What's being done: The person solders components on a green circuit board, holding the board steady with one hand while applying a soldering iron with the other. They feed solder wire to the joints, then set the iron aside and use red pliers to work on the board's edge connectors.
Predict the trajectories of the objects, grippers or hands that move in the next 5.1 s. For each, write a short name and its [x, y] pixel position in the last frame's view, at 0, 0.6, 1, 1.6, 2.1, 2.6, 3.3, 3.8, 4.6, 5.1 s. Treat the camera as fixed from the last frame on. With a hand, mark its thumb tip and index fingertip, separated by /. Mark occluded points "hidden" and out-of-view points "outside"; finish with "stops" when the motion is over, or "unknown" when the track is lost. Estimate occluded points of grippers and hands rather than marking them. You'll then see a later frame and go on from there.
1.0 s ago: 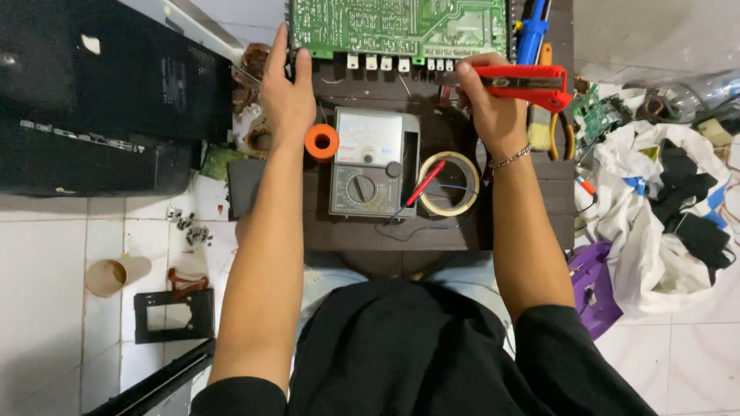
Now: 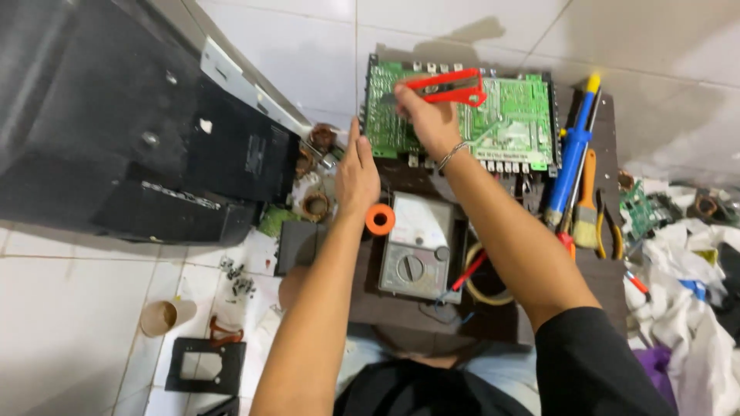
red utility knife: [444, 88] [435, 95] [432, 97] [428, 80] [426, 75] [427, 74] [428, 70] [431, 69] [431, 68] [433, 62]
right hand: [399, 93]/[395, 94] [387, 96]/[386, 95] [385, 92]/[386, 88] [384, 75]/[386, 75] stops

